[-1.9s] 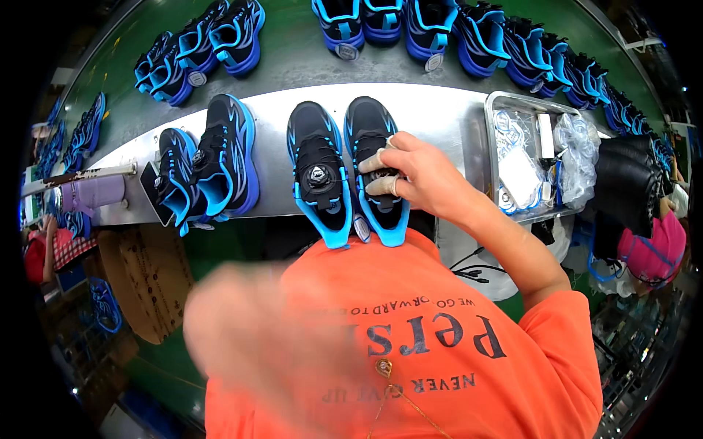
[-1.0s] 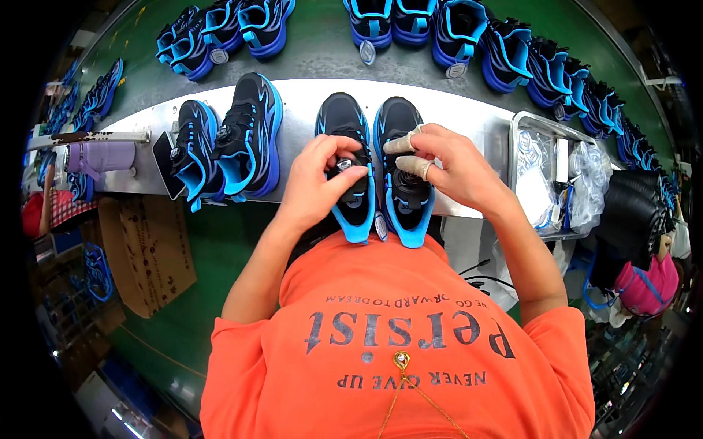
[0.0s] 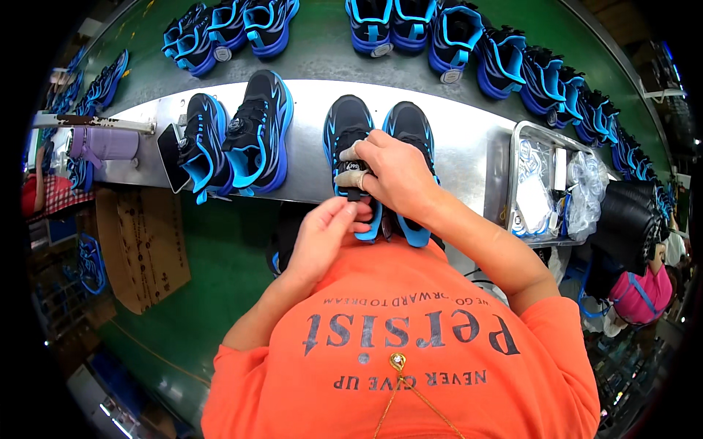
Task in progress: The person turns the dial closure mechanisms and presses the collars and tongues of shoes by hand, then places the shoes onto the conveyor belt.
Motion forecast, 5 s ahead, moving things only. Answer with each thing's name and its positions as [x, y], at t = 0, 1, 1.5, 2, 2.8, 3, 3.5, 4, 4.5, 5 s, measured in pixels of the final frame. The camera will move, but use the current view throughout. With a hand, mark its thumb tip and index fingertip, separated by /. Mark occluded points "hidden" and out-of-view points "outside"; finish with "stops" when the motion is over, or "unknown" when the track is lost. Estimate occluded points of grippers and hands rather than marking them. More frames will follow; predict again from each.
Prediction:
black and blue sneaker: [351, 165] [313, 31] [291, 10] stops
black and blue sneaker: [411, 170] [366, 61] [345, 9] stops
black and blue sneaker: [370, 24] outside [362, 157] [360, 170] [335, 167] [337, 170] [338, 171] [337, 172] [334, 170] [331, 170]
black and blue sneaker: [413, 22] outside [419, 144] [415, 173] [409, 171] [412, 175] [407, 171] [405, 172] [401, 170] [395, 167]
left hand: [357, 209]/[368, 204] [346, 72]/[344, 72] [363, 177]/[352, 130] [354, 169]/[366, 141] [343, 200]/[352, 162] [349, 184]/[349, 160] [347, 183]/[352, 171] [342, 183]/[348, 175] [337, 183]/[343, 158] [341, 183]/[342, 153]
right hand: [350, 178]/[346, 160] outside [392, 227]/[387, 204] [415, 163]/[409, 142] [403, 204]/[394, 170] [417, 192]/[402, 163] [406, 183]/[400, 166] [410, 186]/[406, 168] [408, 193]/[403, 173] [403, 184]/[400, 163]

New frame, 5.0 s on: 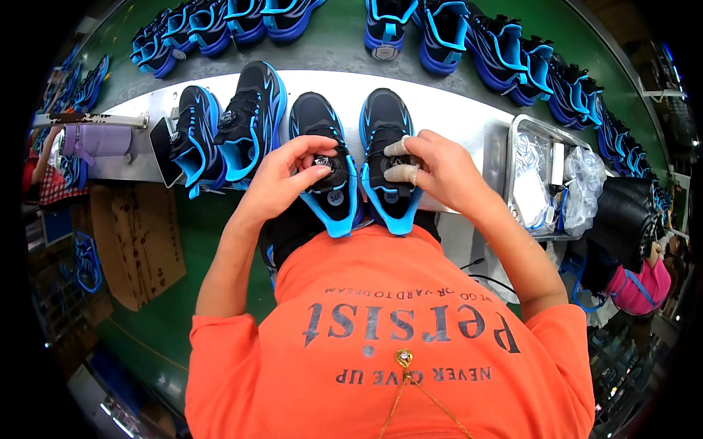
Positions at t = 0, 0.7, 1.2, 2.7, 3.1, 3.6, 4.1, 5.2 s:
black and blue sneaker: [323, 162] [328, 157] [328, 157] [332, 166] [334, 161] [334, 161] [332, 161] [343, 144]
black and blue sneaker: [388, 24] [388, 24] [388, 24] [388, 24] [388, 24] [388, 24] [388, 24] outside
black and blue sneaker: [443, 35] [443, 35] [443, 35] [443, 35] [443, 35] [443, 35] [443, 35] [367, 0]
left hand: [334, 175]/[335, 146] [346, 184]/[349, 171] [388, 197]/[399, 197] [339, 183]/[344, 157] [340, 175]/[345, 144] [345, 183]/[349, 149] [345, 180]/[342, 148] [393, 208]/[390, 195]
right hand: [397, 177]/[394, 156] [397, 187]/[383, 162] [397, 183]/[386, 158] [401, 147]/[395, 130] [401, 144]/[394, 133] [362, 119]/[356, 111] [354, 117]/[352, 111] [319, 49]/[331, 24]

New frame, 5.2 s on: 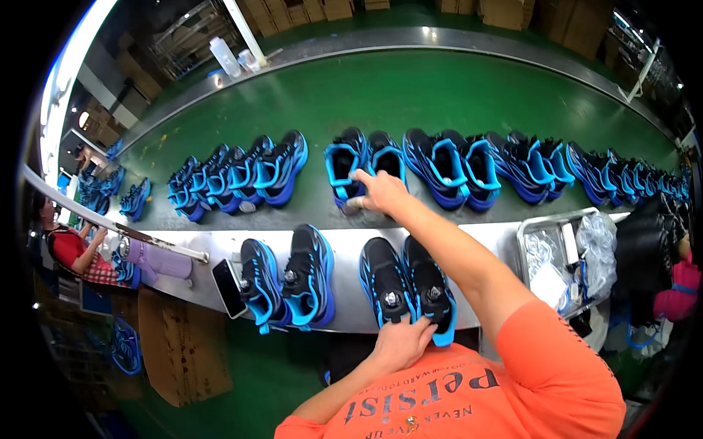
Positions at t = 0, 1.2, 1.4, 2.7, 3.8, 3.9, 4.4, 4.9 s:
black and blue sneaker: [387, 288] [307, 197] stops
black and blue sneaker: [429, 288] [343, 199] stops
black and blue sneaker: [347, 168] [395, 292] [390, 300] [389, 302] [390, 301] stops
black and blue sneaker: [386, 162] [437, 279] [431, 302] [445, 311] [450, 306] stops
left hand: [432, 329]/[429, 318] [390, 311]/[378, 266] [382, 307]/[373, 278] [408, 327]/[404, 302] [400, 315]/[402, 310] [401, 319]/[406, 316] [396, 315]/[402, 299] [437, 330]/[441, 329]
right hand: [353, 202]/[359, 176] [420, 332]/[419, 310] [430, 347]/[420, 325] [444, 332]/[438, 296] [444, 311]/[441, 298] [447, 307]/[440, 293] [443, 313]/[435, 293] [446, 313]/[439, 294]

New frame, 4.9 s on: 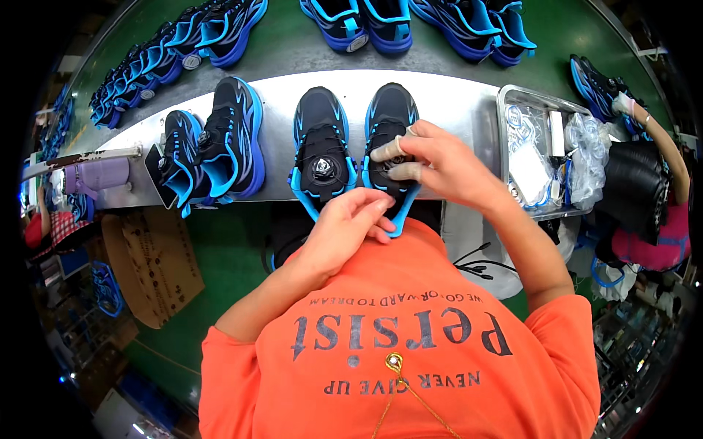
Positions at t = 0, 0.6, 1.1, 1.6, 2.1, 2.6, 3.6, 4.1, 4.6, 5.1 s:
left hand: [381, 202]/[388, 201] [389, 193]/[398, 191] [387, 190]/[398, 192] [384, 187]/[397, 188] [409, 168]/[377, 161] [385, 180]/[386, 156] [323, 169]/[317, 144] [328, 181]/[332, 145] [333, 185]/[334, 147] [333, 182]/[325, 143]
right hand: [394, 179]/[384, 153] [392, 182]/[386, 158] [394, 178]/[387, 153] [391, 177]/[382, 154] [384, 188]/[384, 134] [405, 188]/[393, 137] [392, 167]/[390, 147] [391, 142]/[386, 134] [389, 135]/[382, 129] [382, 127]/[389, 128]

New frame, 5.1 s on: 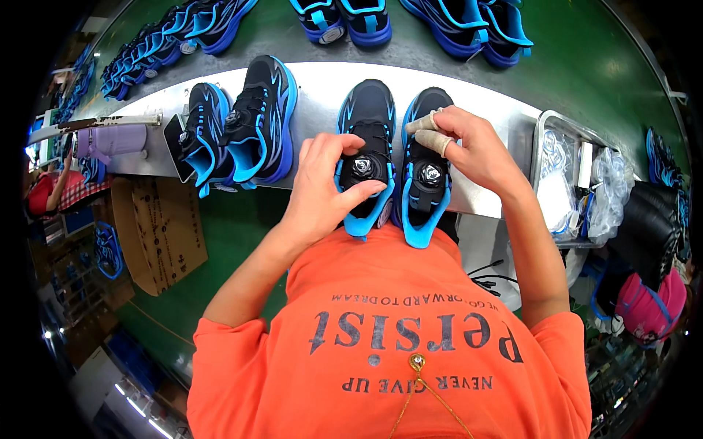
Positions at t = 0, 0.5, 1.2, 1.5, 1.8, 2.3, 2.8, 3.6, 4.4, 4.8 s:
black and blue sneaker: [366, 158] [366, 154] [362, 157] [361, 157] [358, 160] [354, 167] [357, 150] outside outside outside
black and blue sneaker: [427, 167] [427, 168] [427, 168] [427, 168] [427, 168] [427, 168] [424, 161] [361, 12] outside outside
black and blue sneaker: [319, 19] [319, 19] [319, 19] [319, 19] [319, 19] [319, 19] [319, 19] outside [375, 136] [368, 160]
black and blue sneaker: [367, 21] [367, 21] [367, 21] [367, 21] [367, 21] [367, 21] [367, 21] [505, 15] [430, 169] [428, 174]
left hand: [366, 183]/[364, 143] [375, 184]/[366, 143] [369, 175]/[352, 158] [366, 180]/[360, 154] [364, 187]/[372, 168] [344, 211]/[345, 206] [422, 245]/[421, 202] [346, 39]/[338, 23] [380, 138]/[390, 111] [361, 182]/[387, 163]
right hand: [425, 134]/[430, 136] [387, 103]/[387, 68] [366, 114]/[368, 74] [363, 114]/[366, 75] [361, 113]/[363, 76] [366, 181]/[352, 159] [304, 55]/[314, 20] [463, 20]/[479, 12] [431, 175]/[424, 136] [427, 201]/[417, 168]

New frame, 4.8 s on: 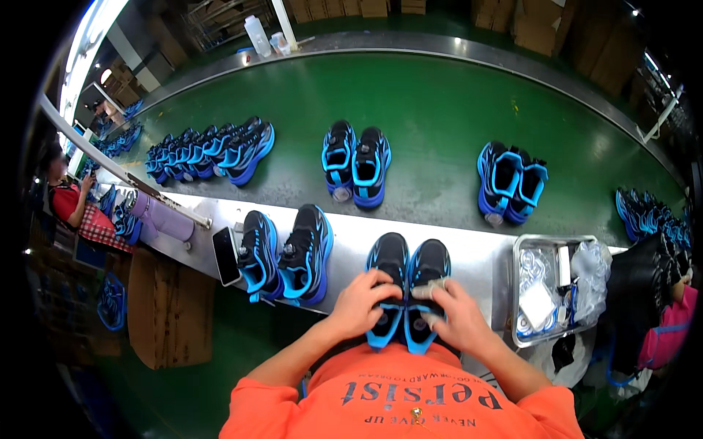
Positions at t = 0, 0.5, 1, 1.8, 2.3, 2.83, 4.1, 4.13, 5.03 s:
left hand: [378, 306]/[398, 292] [392, 316]/[397, 308] [396, 298]/[398, 293] [389, 298]/[398, 280] [386, 293]/[393, 280] [434, 316]/[438, 321] [433, 316]/[436, 323] [433, 315]/[436, 323] [434, 306]/[428, 291]
right hand: [427, 317]/[419, 293] [426, 319]/[420, 296] [431, 307]/[423, 291] [436, 304]/[429, 285] [434, 304]/[431, 284] [432, 306]/[429, 288] [434, 307]/[427, 288] [433, 307]/[426, 287] [426, 317]/[431, 283]

